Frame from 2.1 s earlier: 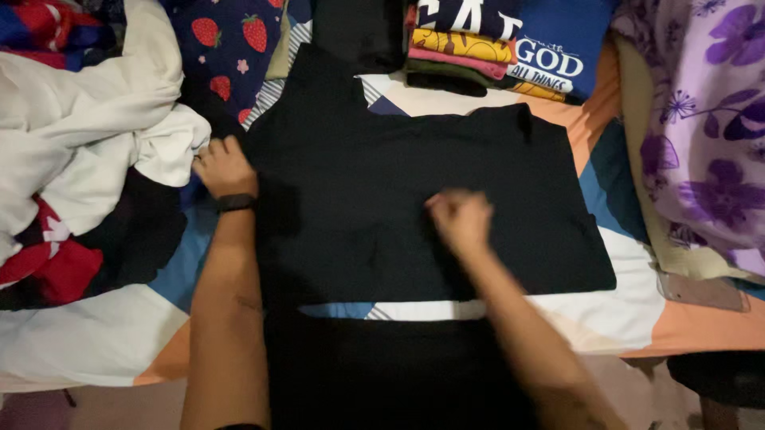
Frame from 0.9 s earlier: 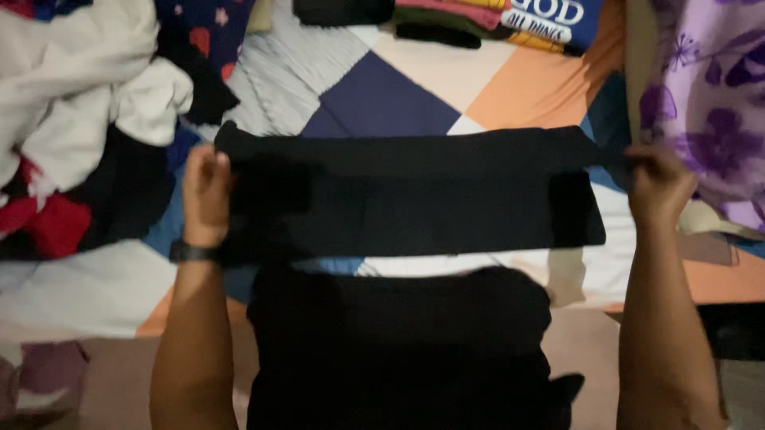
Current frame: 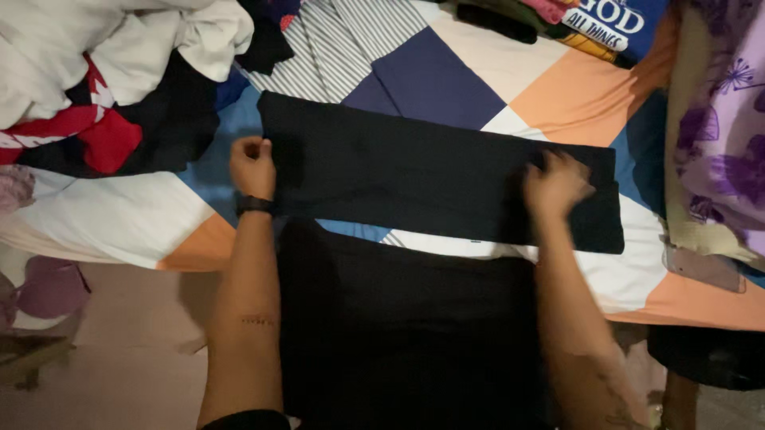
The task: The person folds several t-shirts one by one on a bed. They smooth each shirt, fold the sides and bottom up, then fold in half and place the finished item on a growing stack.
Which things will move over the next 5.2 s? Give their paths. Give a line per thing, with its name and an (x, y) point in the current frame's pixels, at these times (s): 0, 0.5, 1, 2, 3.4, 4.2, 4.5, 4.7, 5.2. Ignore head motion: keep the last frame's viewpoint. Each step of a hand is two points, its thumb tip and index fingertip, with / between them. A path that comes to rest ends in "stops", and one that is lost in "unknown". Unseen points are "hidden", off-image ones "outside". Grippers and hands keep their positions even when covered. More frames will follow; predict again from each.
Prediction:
black t-shirt with white and yellow print: (436, 177) (444, 189) (446, 183) (438, 180) (390, 174) (420, 169) (494, 178) (453, 170) (427, 168)
left hand: (268, 138)/(253, 136) (322, 216)/(310, 203) (309, 146)/(297, 125) (448, 203)/(447, 167) (481, 176)/(485, 149) (392, 180)/(388, 160) (341, 147)/(351, 137) (369, 112)/(393, 131) (376, 150)/(363, 140)
right hand: (531, 170)/(547, 156) (386, 206)/(385, 195) (400, 163)/(410, 146) (595, 187)/(616, 196) (450, 188)/(474, 153) (536, 166)/(544, 173) (613, 172)/(621, 168) (538, 147)/(543, 115) (426, 177)/(460, 145)

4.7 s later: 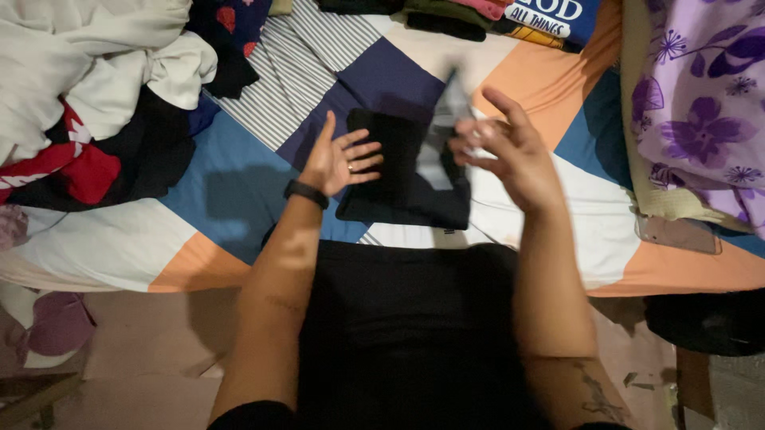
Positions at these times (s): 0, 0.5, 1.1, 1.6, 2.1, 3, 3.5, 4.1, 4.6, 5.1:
black t-shirt with white and yellow print: (409, 165) (397, 169) (399, 171) (405, 122) (434, 36) outside stops
red and black shirt with white lettering: (62, 161) (62, 161) (62, 161) (62, 161) (62, 161) (62, 161) (62, 161) (62, 161) outside outside
left hand: (335, 120)/(362, 137) (349, 156)/(337, 149) (394, 201)/(382, 165) (341, 148)/(336, 131) (367, 159)/(359, 132) (367, 157)/(358, 127) (347, 170)/(348, 148) (158, 153)/(133, 131) (107, 152)/(95, 139) outside
right hand: (489, 137)/(493, 107) (398, 177)/(428, 144) (432, 168)/(463, 156) (422, 127)/(420, 91) outside outside (363, 198)/(367, 162) (354, 221)/(359, 195) (322, 240)/(319, 222) (306, 231)/(304, 208)

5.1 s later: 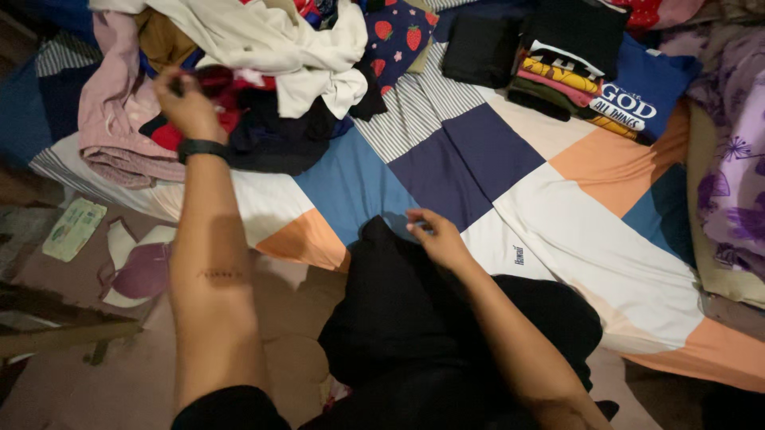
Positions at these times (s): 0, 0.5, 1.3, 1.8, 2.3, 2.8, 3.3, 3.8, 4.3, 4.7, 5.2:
plain black t-shirt: (308, 129) (326, 122) (367, 124) (502, 176) (616, 216) (516, 240) (508, 226) (543, 246) (529, 220) (545, 195) (555, 245)
red and black shirt with white lettering: (209, 102) (231, 129) stops
left hand: (223, 100)/(196, 83) (326, 140)/(329, 124) (369, 71)/(355, 74) (549, 207)/(561, 168) (534, 270)/(537, 199) (500, 197)/(507, 189) (470, 173)/(485, 163) (551, 278)/(537, 202) (439, 164)/(463, 150) (401, 101)/(393, 95) (583, 193)/(590, 178)
right hand: (409, 227)/(408, 211) (387, 180)/(389, 153) (405, 199)/(418, 165) (478, 184)/(470, 180) (678, 208)/(650, 177) (625, 207)/(594, 196) (489, 296)/(573, 243) (560, 239)/(554, 226) (634, 218)/(634, 203) outside (571, 202)/(573, 186)

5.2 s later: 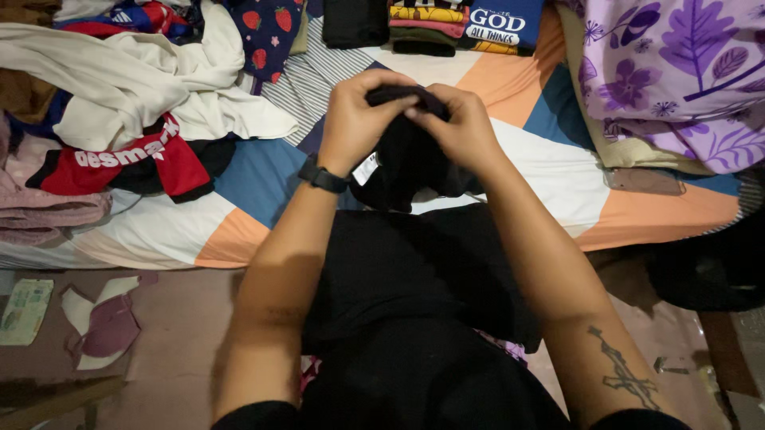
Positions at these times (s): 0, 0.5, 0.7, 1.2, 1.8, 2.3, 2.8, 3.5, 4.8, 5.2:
plain black t-shirt: (404, 155) (421, 171) (414, 181) (417, 181) (433, 154) (416, 151) (400, 167) (425, 170) (436, 191) (444, 180)
left hand: (409, 103)/(409, 88) (407, 139)/(405, 147) (398, 141)/(402, 151) (402, 157)/(398, 156) (394, 177)/(374, 149) (285, 130)/(289, 101) (382, 141)/(390, 123) (369, 162)/(372, 146) (389, 176)/(380, 159) (390, 170)/(392, 160)
right hand: (409, 115)/(410, 102) (419, 130)/(410, 138) (407, 150)/(403, 149) (408, 165)/(410, 161) (484, 100)/(488, 95) (561, 98)/(564, 93) (432, 169)/(427, 147) (472, 136)/(474, 89) (468, 133)/(462, 144) (507, 115)/(500, 122)

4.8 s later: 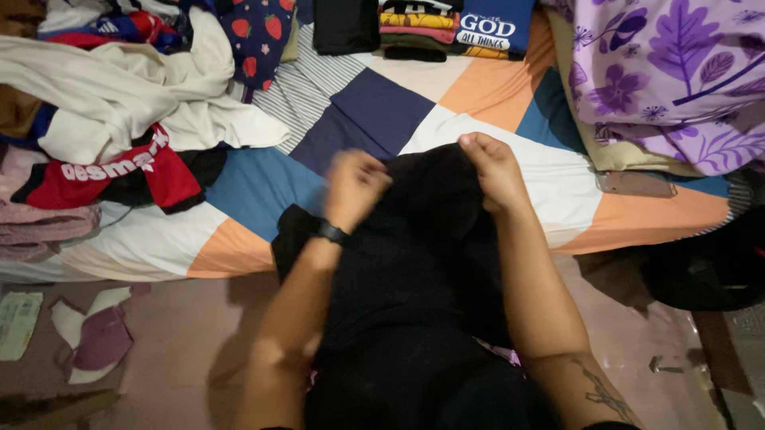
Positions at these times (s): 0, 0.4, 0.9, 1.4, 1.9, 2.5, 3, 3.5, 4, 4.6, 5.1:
plain black t-shirt: (430, 197) (439, 185) (421, 191) (416, 202) (427, 196) (370, 162) (412, 175) (405, 181) (401, 175) (364, 181) (393, 205)
left hand: (384, 182)/(375, 165) (385, 175)/(387, 165) (399, 144)/(404, 137) (370, 128)/(369, 124) (430, 182)/(415, 180) (292, 43)/(278, 40) (424, 204)/(405, 197) (380, 128)/(403, 124) (373, 128)/(400, 123) (294, 151)/(273, 141) (402, 188)/(388, 169)
right hand: (462, 138)/(456, 150) (501, 121)/(494, 127) (422, 171)/(424, 169) (467, 149)/(452, 150) (466, 155)/(462, 142) (452, 163)/(444, 162) (470, 133)/(452, 131) (452, 154)/(452, 152) (412, 178)/(394, 188) (487, 141)/(490, 127) (435, 211)/(445, 220)

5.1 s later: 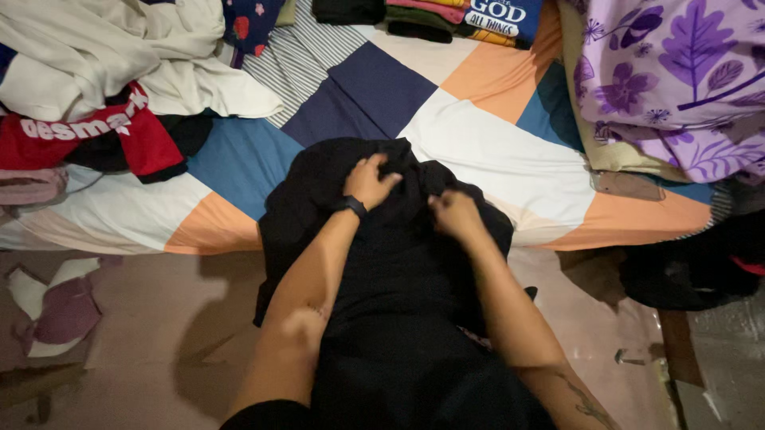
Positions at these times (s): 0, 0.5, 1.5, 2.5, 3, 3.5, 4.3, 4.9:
plain black t-shirt: (388, 191) (390, 174) (405, 173) (422, 186) (440, 103) (426, 107) (396, 138) (385, 260)
left hand: (400, 174)/(386, 153) (291, 129)/(289, 134) (415, 230)/(419, 220) (350, 170)/(363, 159) (167, 38)/(169, 0) outside (262, 199)/(264, 189) (131, 159)/(97, 137)
right hand: (431, 199)/(440, 209) (484, 175)/(484, 178) (492, 151)/(492, 145) (495, 160)/(495, 160) (747, 27)/(753, 16) unknown

